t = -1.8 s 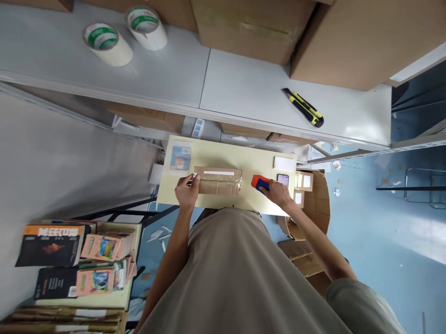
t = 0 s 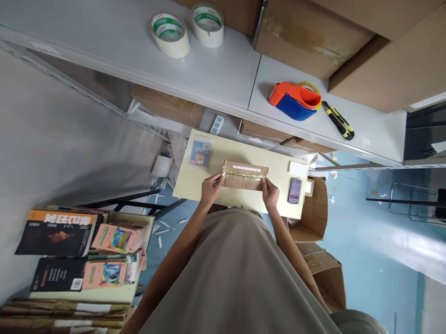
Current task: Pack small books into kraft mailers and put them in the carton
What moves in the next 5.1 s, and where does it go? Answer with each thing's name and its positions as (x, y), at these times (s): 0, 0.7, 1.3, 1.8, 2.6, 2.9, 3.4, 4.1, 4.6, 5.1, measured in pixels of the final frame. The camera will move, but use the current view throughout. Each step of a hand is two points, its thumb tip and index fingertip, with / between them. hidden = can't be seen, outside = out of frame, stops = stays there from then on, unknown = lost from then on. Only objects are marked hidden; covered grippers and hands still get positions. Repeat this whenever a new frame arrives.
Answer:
small light blue book: (201, 153) (201, 153) (201, 153) (201, 153) (201, 153) (201, 152) (198, 147) (226, 151) (250, 170) (248, 177)
left hand: (223, 176)/(225, 174) (219, 182)/(223, 181) (227, 165)/(224, 159) (223, 171)/(219, 168) (212, 166)/(211, 164) (195, 161)/(195, 155) (196, 158)/(197, 155) (213, 153)/(215, 150) (243, 167)/(248, 166) (238, 176)/(242, 175)
right hand: (265, 178)/(261, 187) (258, 190)/(254, 190) (261, 174)/(263, 172) (257, 180)/(259, 181) (264, 173)/(269, 174) (198, 165)/(203, 158) (198, 155)/(198, 155) (226, 168)/(227, 166) (263, 178)/(263, 170) (264, 180)/(261, 170)

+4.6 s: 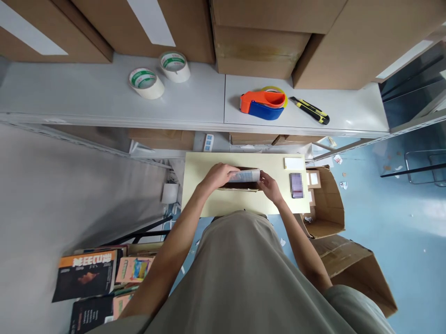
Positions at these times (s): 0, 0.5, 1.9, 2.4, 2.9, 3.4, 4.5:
small kraft cardboard box: (239, 183) (239, 183) (237, 179) (242, 181) (256, 183) (255, 183) (253, 179)
left hand: (235, 174)/(240, 172) (235, 183)/(240, 182) (221, 182)/(215, 166) (225, 183)/(227, 177) (241, 183)/(241, 178) (240, 181)/(238, 178) (257, 136)/(260, 137)
right hand: (256, 180)/(256, 172) (259, 181)/(255, 173) (256, 182)/(259, 167) (259, 182)/(258, 177) (275, 182)/(275, 181) (275, 183)/(275, 182) (258, 110)/(263, 99)

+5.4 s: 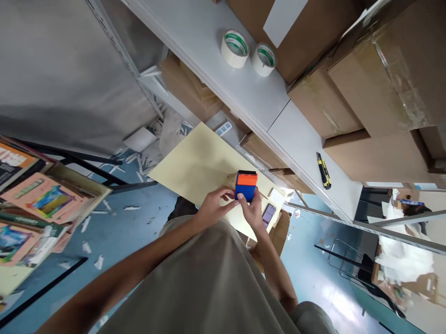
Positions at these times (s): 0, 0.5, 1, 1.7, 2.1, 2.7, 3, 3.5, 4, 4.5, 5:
small kraft cardboard box: (236, 192) (236, 192) (236, 192) (242, 190) (243, 191) (246, 197) (245, 198) (246, 197) (242, 198) (239, 197) (238, 195)
orange and blue tape dispenser: (246, 186) (234, 198) (237, 203) (254, 193) (251, 192) (249, 190) (246, 190) (260, 202) (256, 206) (257, 206) (268, 213)
left hand: (240, 199)/(236, 196) (227, 180)/(225, 184) (229, 186)/(227, 190) (229, 176)/(227, 180) (231, 179)/(231, 182) (240, 192)/(248, 175) (236, 187)/(240, 187) (231, 190)/(243, 182) (229, 192)/(234, 185) (235, 184)/(233, 184) (234, 183)/(232, 183)
right hand: (239, 192)/(245, 191) (231, 207)/(239, 202) (234, 206)/(243, 209) (249, 193)/(262, 201) (246, 190)/(259, 199) (244, 188)/(259, 196) (242, 188)/(256, 196) (254, 200)/(265, 210) (251, 204)/(260, 212) (253, 203)/(257, 204) (264, 211)/(266, 215)

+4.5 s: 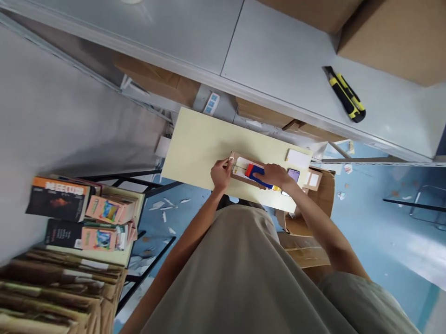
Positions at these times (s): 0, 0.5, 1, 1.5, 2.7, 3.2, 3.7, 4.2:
small kraft cardboard box: (247, 171) (246, 170) (247, 169) (246, 170) (261, 187) (253, 174) (254, 174) (259, 159)
orange and blue tape dispenser: (261, 176) (274, 181) (290, 186) (281, 186) (284, 72) (288, 67) stops
left hand: (231, 159)/(231, 159) (230, 159)/(230, 158) (231, 159)/(230, 159) (231, 160)/(230, 159) (282, 130)/(288, 100) (233, 175)/(229, 167) (232, 164)/(232, 169) (231, 168)/(232, 166)
right hand: (254, 174)/(263, 174) (265, 181)/(274, 184) (286, 187)/(293, 187) (275, 187)/(277, 186) (293, 90)/(291, 63) (267, 177)/(271, 182) (266, 173)/(268, 179) (271, 175)/(270, 176)

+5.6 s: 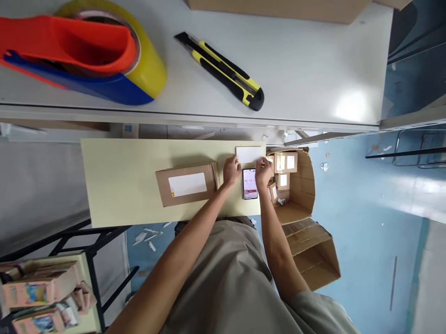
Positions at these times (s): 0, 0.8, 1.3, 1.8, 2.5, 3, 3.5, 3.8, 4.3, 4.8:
white shipping label: (249, 154) (243, 154) (229, 155) (226, 156) (207, 159) (197, 204) (190, 238) (186, 245) (152, 253) (135, 248)
left hand: (238, 165)/(240, 157) (235, 148)/(237, 153) unknown
right hand: (259, 160)/(261, 158) (250, 158)/(246, 155) (239, 148)/(238, 158) (236, 146)/(237, 157) (236, 146)/(238, 156) (208, 211)/(214, 202) (205, 241)/(213, 240) (199, 258)/(211, 246) (197, 235)/(187, 235) (146, 257)/(142, 263)

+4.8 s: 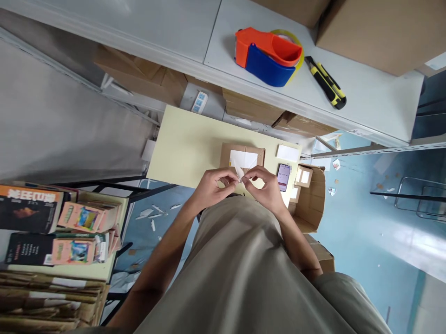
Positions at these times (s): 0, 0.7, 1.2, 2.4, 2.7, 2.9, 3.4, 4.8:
white shipping label: (239, 171) (189, 142) (183, 124) (185, 127) (193, 141) (216, 146) (267, 165) (244, 169)
white label backing paper: hidden (168, 143) hidden (169, 134) (124, 108) hidden hidden hidden
left hand: (238, 183)/(238, 186) (156, 147)/(153, 151) (107, 110)/(110, 115) (168, 134)/(163, 142) (137, 111)/(125, 109) (175, 126)/(168, 117) (258, 179)/(247, 169) (233, 168)/(228, 171)
right hand: (244, 179)/(242, 182) (200, 140)/(205, 150) (192, 127)/(194, 137) (192, 129)/(195, 140) (204, 140)/(205, 150) (229, 148)/(231, 158) (282, 165)/(278, 170) (258, 171)/(258, 176)

